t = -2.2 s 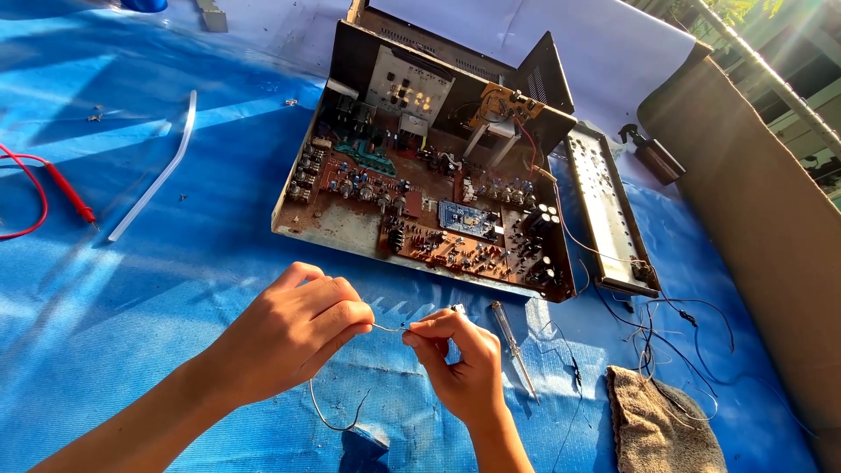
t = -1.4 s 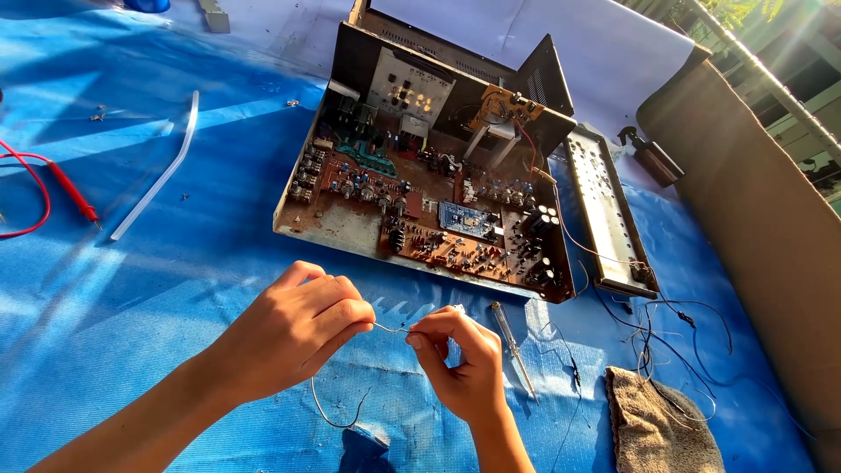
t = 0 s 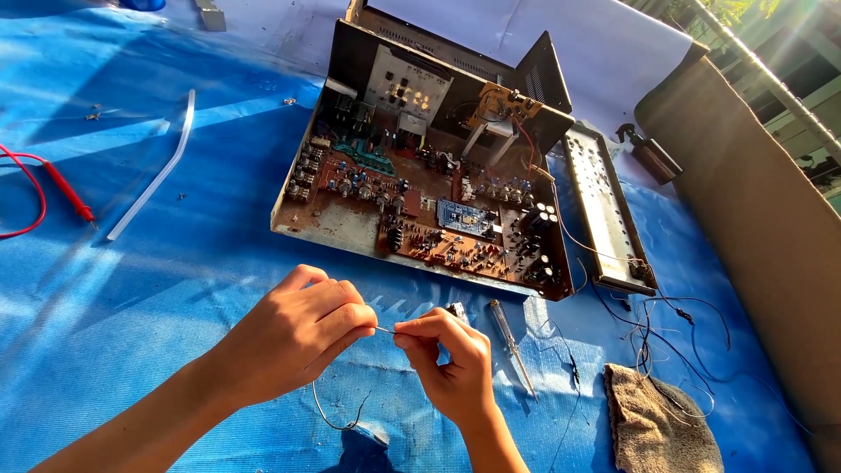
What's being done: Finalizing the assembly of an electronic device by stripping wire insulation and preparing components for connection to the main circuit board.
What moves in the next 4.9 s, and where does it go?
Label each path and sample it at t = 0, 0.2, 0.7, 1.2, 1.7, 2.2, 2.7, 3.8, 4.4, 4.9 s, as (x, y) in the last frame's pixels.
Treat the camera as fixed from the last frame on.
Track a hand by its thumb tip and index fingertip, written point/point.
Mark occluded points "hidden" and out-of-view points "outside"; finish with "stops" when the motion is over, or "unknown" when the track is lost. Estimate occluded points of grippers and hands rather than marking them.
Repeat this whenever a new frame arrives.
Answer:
thin grey wire: (382, 330) (384, 329) (379, 315) (395, 291) (355, 278) (387, 311) (397, 296) (415, 377) (411, 388) (407, 385)
left hand: (372, 326)/(368, 326) (373, 328)/(371, 325) (362, 331)/(362, 329) (347, 320)/(348, 309) (336, 292)/(336, 287) (354, 319)/(353, 317) (337, 301)/(320, 312) (379, 365)/(365, 337) (370, 346)/(372, 340) (372, 345)/(384, 303)
right hand: (399, 336)/(397, 334) (404, 332)/(400, 334) (442, 313)/(438, 314) (504, 299)/(498, 299) (446, 332)/(456, 268) (416, 316)/(407, 315) (443, 306)/(434, 301) (409, 333)/(406, 336) (410, 335)/(405, 338) (401, 332)/(399, 337)

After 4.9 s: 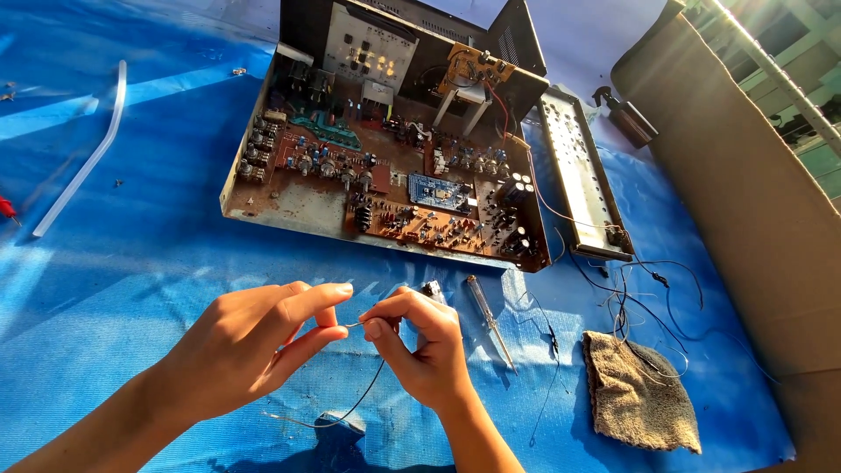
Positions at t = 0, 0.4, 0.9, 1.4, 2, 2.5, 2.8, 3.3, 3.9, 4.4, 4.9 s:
thin grey wire: (376, 376) (376, 378) (379, 377) (325, 307) (280, 251) (284, 258) (283, 259) (285, 255) (285, 258) (287, 339) (322, 311)
purple lighter: (432, 293) (432, 293) (432, 293) (432, 293) (443, 310) (396, 283) (383, 289) (392, 281) (375, 295) (443, 306) (443, 306)
left hand: (336, 337)/(343, 292) (338, 350)/(342, 286) (334, 337)/(349, 280) (339, 328)/(338, 285) (331, 321)/(333, 319) (333, 332)/(338, 336) (328, 329)/(327, 335) (333, 329)/(334, 334) (334, 330)/(327, 339) (277, 265)/(278, 261) (266, 248)/(251, 211)
right hand: (367, 321)/(365, 326) (371, 312)/(367, 319) (374, 310)/(371, 315) (361, 306)/(365, 302) (432, 283)/(449, 282) (400, 291)/(405, 275) (382, 296)/(377, 287) (393, 290)/(391, 280) (375, 303)/(374, 300) (440, 270)/(439, 240) (395, 295)/(366, 321)

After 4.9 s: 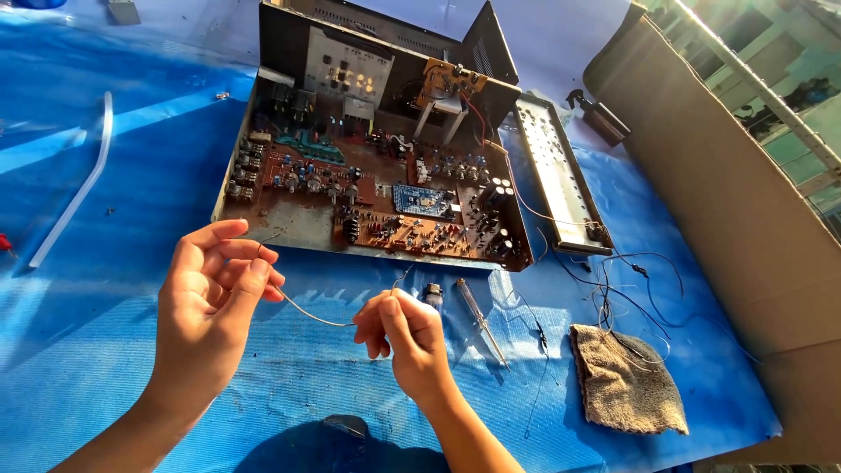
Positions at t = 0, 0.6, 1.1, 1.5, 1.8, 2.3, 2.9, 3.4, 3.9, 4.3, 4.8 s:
thin grey wire: (319, 319) (314, 320) (309, 327) (327, 329) (323, 337) (271, 336) (300, 330) (613, 290) hidden hidden hidden
black wire with sleeve: (541, 338) (541, 338) (541, 338) (541, 338) (541, 338) (541, 338) (541, 338) (541, 338) (539, 321) (448, 297) (349, 302)
left hand: (262, 264)/(246, 230) (253, 256)/(265, 237) (261, 259)/(274, 249) (261, 256)/(274, 249) (244, 250)/(247, 245) (220, 251)/(236, 256) (257, 287)/(278, 280) (281, 290)/(250, 350) (278, 283)/(277, 329) (316, 310)/(319, 345) (338, 322)/(341, 319)
right hand: (388, 300)/(361, 327) (377, 300)/(362, 338) (375, 296)/(360, 275) (416, 283)/(385, 291) (419, 293)/(402, 318) (435, 284)/(411, 287) (314, 338)/(307, 324) (594, 277)/(586, 301) (542, 316)/(547, 323) (462, 288)/(460, 282) (368, 290)/(363, 294)

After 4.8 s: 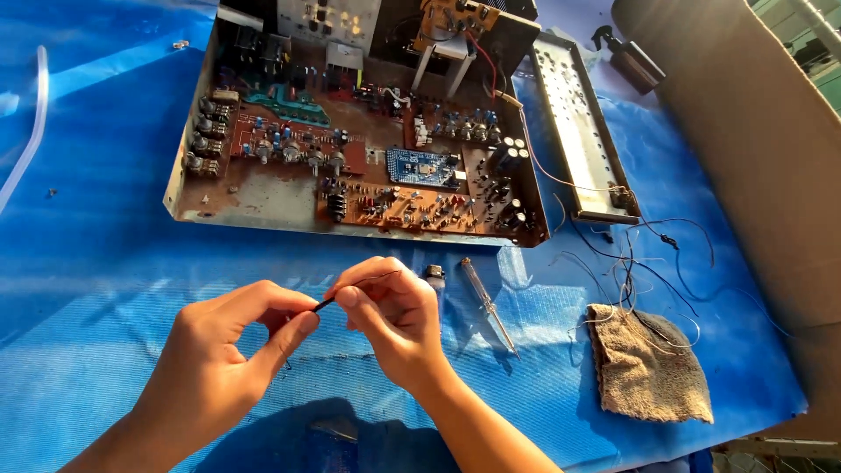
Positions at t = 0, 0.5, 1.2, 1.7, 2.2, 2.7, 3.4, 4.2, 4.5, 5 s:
black wire with sleeve: (325, 302) (323, 306) (317, 324) (319, 318) (318, 315) (328, 309) (311, 318) (309, 322) (308, 335) (299, 339)
left hand: (314, 324)/(318, 319) (315, 327)/(317, 316) (322, 340)/(300, 342) (313, 331)/(308, 334) (313, 329)/(304, 332) (321, 324)/(314, 327) (299, 315)/(307, 314) (298, 322)/(306, 321) (295, 323)/(301, 329) (290, 329)/(285, 337)
right hand: (345, 290)/(339, 294) (340, 311)/(336, 304) (347, 305)/(334, 320) (341, 309)/(328, 314) (330, 308)/(325, 308) (334, 299)/(336, 303) (321, 315)/(316, 305) (321, 321)/(313, 315) (314, 335)/(308, 326) (306, 337)/(297, 335)

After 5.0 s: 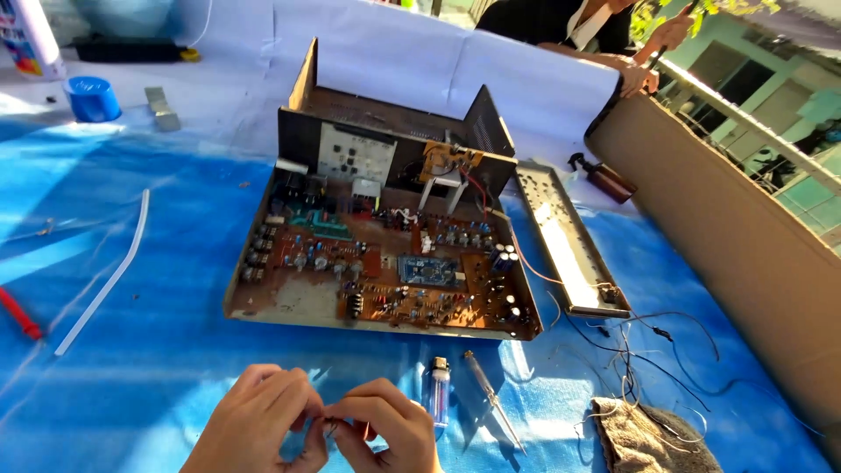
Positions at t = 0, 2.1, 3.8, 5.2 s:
left hand: (315, 414)/(310, 421) (329, 394)/(317, 437) (323, 408)/(313, 419) (316, 400)/(317, 409)

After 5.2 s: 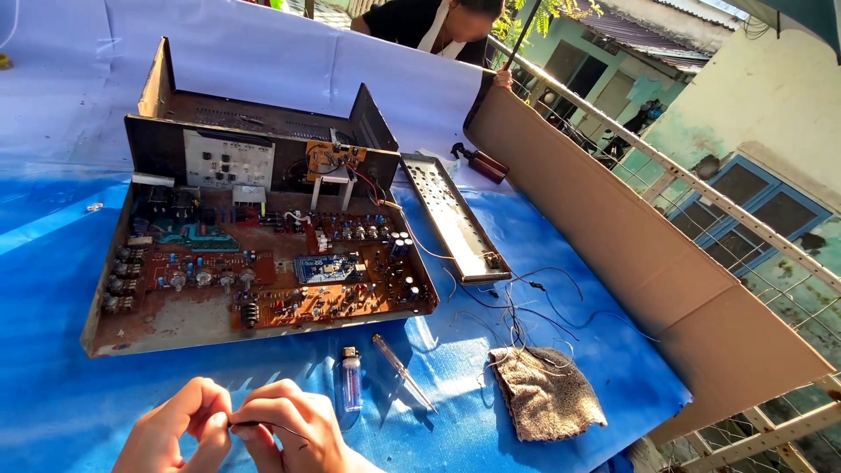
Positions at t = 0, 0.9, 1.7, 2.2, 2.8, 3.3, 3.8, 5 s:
black wire with sleeve: (236, 424) (242, 411) (243, 410) (238, 397) (240, 399) (251, 388) (254, 387) (246, 402)
left hand: (220, 419)/(223, 427) (237, 421)/(237, 410) (236, 429)/(226, 433) (229, 408)/(227, 414) (230, 409)/(229, 405) (235, 410)/(244, 394) (235, 417)/(249, 398) (236, 424)/(234, 412)
right hand: (240, 421)/(237, 411) (250, 405)/(251, 403) (240, 411)/(242, 409) (243, 386)/(244, 399) (245, 386)/(246, 397) (247, 390)/(250, 400) (252, 385)/(256, 394) (256, 391)/(254, 396)

